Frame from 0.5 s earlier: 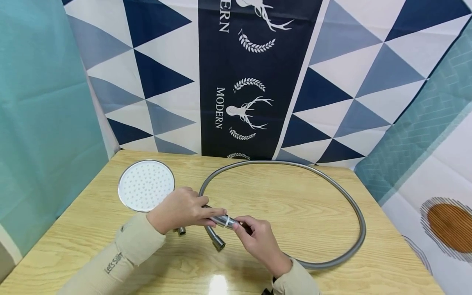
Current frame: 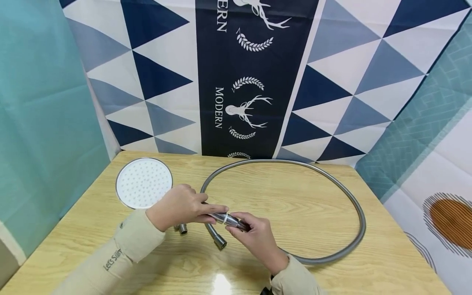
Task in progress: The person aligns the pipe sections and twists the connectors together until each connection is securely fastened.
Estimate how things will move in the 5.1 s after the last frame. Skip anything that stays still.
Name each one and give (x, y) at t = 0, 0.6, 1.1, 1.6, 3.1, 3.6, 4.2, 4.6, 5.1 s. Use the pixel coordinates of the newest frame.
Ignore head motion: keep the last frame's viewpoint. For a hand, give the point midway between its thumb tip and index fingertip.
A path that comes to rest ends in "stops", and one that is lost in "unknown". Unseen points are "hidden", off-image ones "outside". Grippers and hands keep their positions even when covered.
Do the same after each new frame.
right hand: (236, 222) (236, 221) (234, 220) (233, 222) (234, 213) stops

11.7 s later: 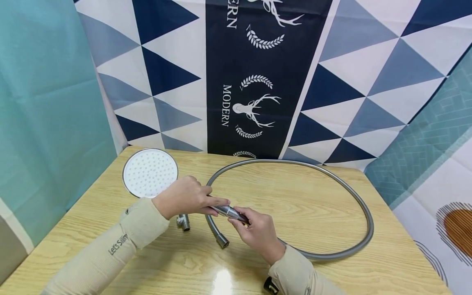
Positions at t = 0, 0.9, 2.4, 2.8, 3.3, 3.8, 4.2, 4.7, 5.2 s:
chrome shower head with round white face: (156, 178) (158, 177) (165, 176) (190, 174) (224, 165) (236, 180) (241, 184) stops
gray flexible shower hose: (341, 180) (347, 184) (348, 188) (362, 192) (353, 188) stops
left hand: (230, 211) (232, 211) (239, 212) (257, 212) (272, 205) (277, 213) (281, 215) stops
right hand: (239, 214) (242, 215) (248, 215) (265, 219) (278, 215) (286, 222) (290, 223) (291, 227) (290, 236)

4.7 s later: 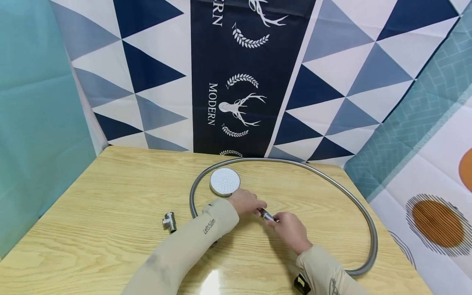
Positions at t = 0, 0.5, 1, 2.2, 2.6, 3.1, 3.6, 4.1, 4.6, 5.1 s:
chrome shower head with round white face: (228, 185) (226, 185) (225, 186) (207, 183) stops
gray flexible shower hose: (336, 184) (336, 184) (336, 185) (327, 182) (327, 182) (325, 182) stops
small chrome T-shaped valve fitting: (170, 221) (170, 221) (170, 221) (170, 221) (170, 221) (167, 220) (167, 222) (163, 224) (161, 225) (155, 222)
left hand: (268, 214) (267, 216) (258, 210) (178, 206) (179, 217) (174, 216) (177, 222) (176, 226) (171, 228) (163, 229)
right hand: (276, 224) (275, 233) (275, 229) (224, 226) (216, 230) (211, 240) (211, 243) (209, 238) (199, 242) (190, 222)

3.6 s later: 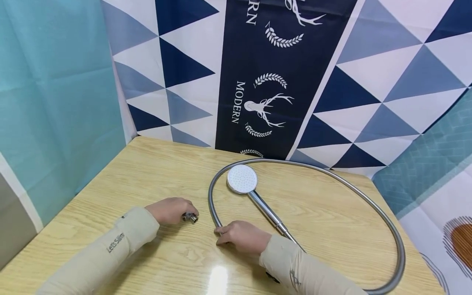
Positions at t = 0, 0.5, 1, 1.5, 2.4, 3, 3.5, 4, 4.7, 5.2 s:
gray flexible shower hose: (353, 189) (354, 188) (353, 187) (355, 187) (358, 188) (366, 191) (373, 190) (380, 186) (373, 189) (370, 188)
small chrome T-shaped valve fitting: (189, 216) (186, 218) (184, 218) (178, 215) (195, 190) (195, 166) (196, 152) (205, 157) (191, 161) (182, 160)
left hand: (198, 217) (197, 221) (192, 222) (185, 223) (206, 192) (207, 167) (210, 155) (218, 159) (206, 163) (196, 164)
right hand: (230, 241) (229, 236) (219, 239) (213, 218) (216, 188) (230, 169) (253, 139) (262, 170) (228, 174) (219, 181)

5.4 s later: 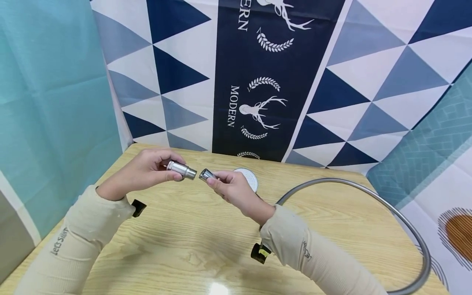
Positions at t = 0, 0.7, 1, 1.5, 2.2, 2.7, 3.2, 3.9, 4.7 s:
small chrome T-shaped valve fitting: (181, 170) (186, 172) (185, 174) (181, 177) (176, 186) stops
left hand: (192, 172) (194, 175) (194, 179) (190, 181) (185, 187) stops
right hand: (214, 182) (209, 187) (207, 190) (202, 192) (197, 199) (200, 195) (202, 198) stops

